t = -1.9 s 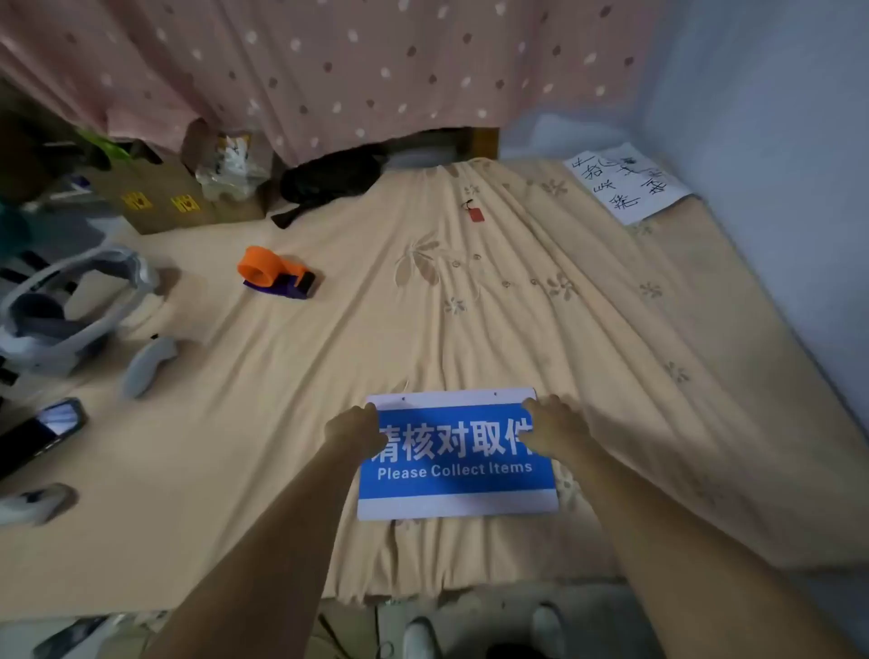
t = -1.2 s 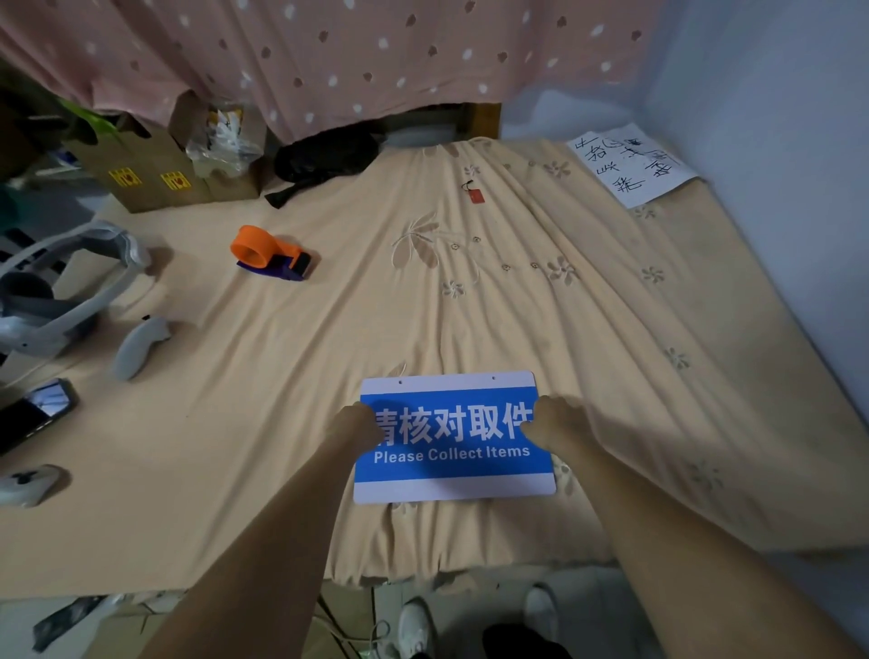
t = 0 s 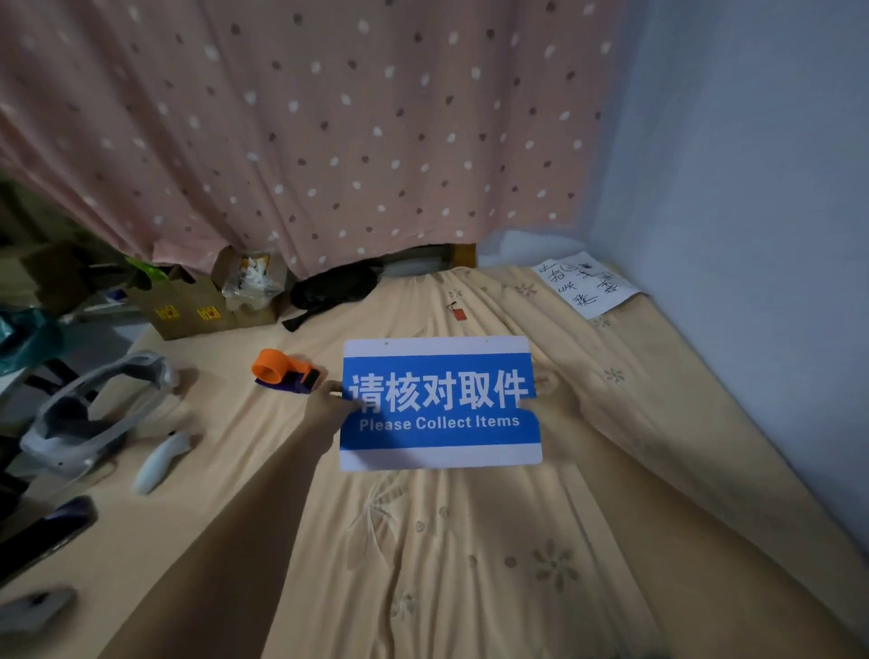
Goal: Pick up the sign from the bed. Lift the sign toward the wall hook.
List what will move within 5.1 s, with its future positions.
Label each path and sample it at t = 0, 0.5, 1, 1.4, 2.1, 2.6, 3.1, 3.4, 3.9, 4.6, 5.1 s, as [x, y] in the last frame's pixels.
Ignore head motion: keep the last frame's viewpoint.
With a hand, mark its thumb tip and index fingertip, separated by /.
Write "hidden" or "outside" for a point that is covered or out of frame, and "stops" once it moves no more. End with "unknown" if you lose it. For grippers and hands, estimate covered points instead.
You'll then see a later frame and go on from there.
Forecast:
blue and white sign: [440, 402] [460, 288] [523, 267] [607, 276] outside hidden hidden hidden hidden hidden hidden
left hand: [361, 406]/[350, 397] [370, 287]/[359, 278] [418, 258]/[405, 248] [483, 254]/[472, 243] [840, 261]/[818, 239] outside unknown
right hand: [519, 404]/[531, 381] [555, 299]/[573, 275] [636, 280]/[663, 258] [754, 298]/[790, 277] outside unknown

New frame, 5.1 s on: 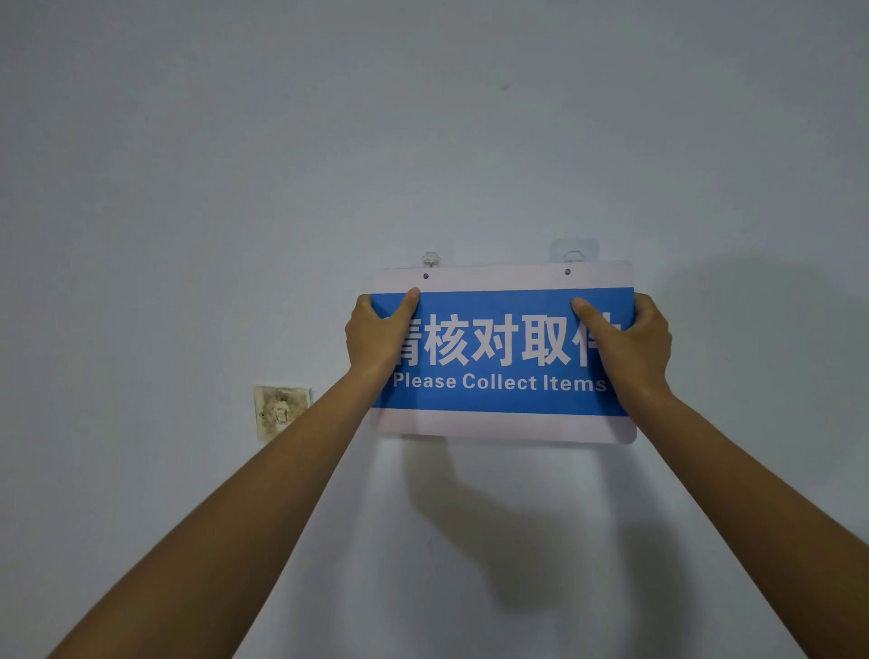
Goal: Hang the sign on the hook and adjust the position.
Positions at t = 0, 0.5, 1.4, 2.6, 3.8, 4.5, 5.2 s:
blue and white sign: [504, 352] [500, 355] [497, 353] [504, 353] [504, 357] [507, 361] [493, 370]
left hand: [413, 288]/[390, 305] [409, 291]/[386, 308] [408, 291]/[387, 307] [414, 287]/[392, 303] [416, 291]/[394, 309] [421, 295]/[384, 328] [546, 303]/[542, 294]
right hand: [582, 297]/[608, 300] [578, 300]/[605, 304] [578, 298]/[603, 302] [587, 297]/[612, 304] [587, 302]/[609, 310] [585, 317]/[612, 319] [602, 325]/[607, 330]

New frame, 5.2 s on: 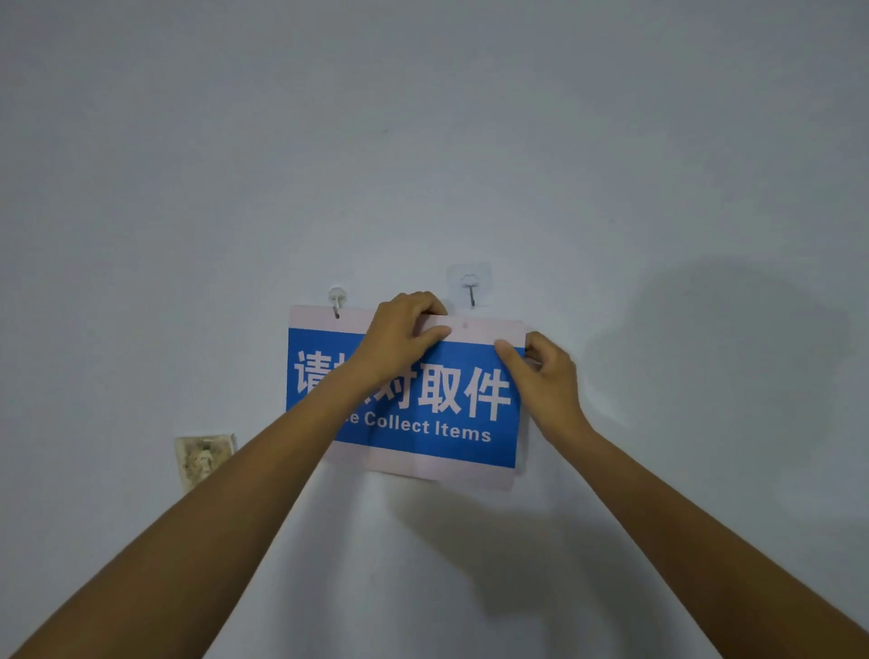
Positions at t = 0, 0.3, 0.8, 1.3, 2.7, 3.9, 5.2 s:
blue and white sign: [403, 395] [412, 384] [422, 371] [405, 388] [418, 376] stops
left hand: [446, 326]/[443, 316] [446, 311]/[441, 304] [452, 297]/[442, 288] [449, 319]/[444, 309] [451, 299]/[444, 289] [456, 306]/[449, 297] [463, 376]/[442, 328]
right hand: [498, 341]/[508, 344] [494, 301]/[500, 296] [498, 286]/[514, 282] [494, 313]/[511, 313] [499, 285]/[494, 282] [492, 305]/[505, 293] [481, 352]/[503, 307]

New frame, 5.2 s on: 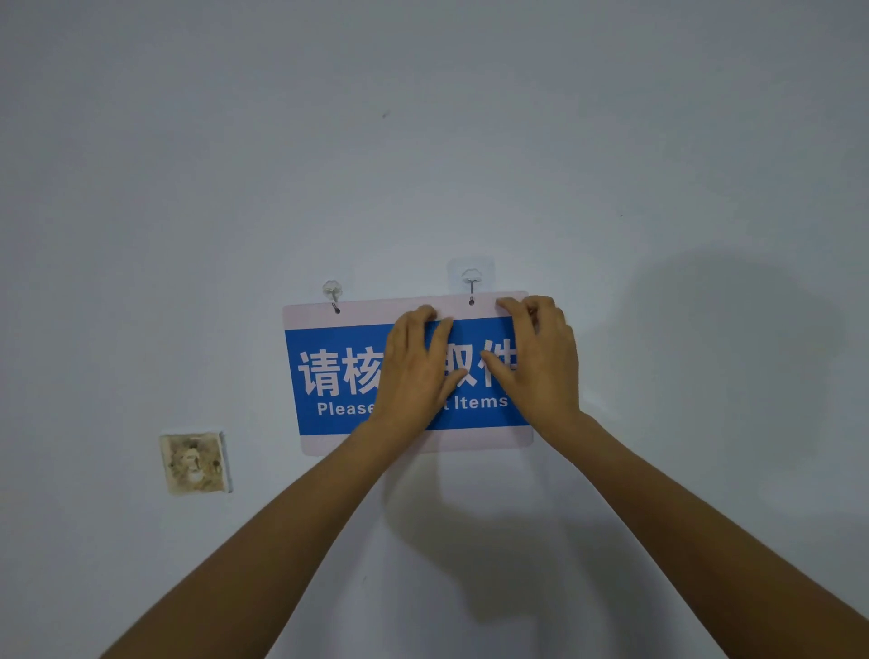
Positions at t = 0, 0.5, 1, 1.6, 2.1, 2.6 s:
left hand: [463, 375]/[442, 325] [404, 448]/[391, 417] [275, 392]/[263, 391] [310, 417]/[294, 414] [308, 440]/[294, 440] [308, 447]/[301, 447]
right hand: [482, 351]/[506, 304] [510, 419]/[530, 394] [523, 387]/[546, 371] [508, 408]/[536, 390] [521, 429]/[539, 422] [528, 442]/[537, 437]

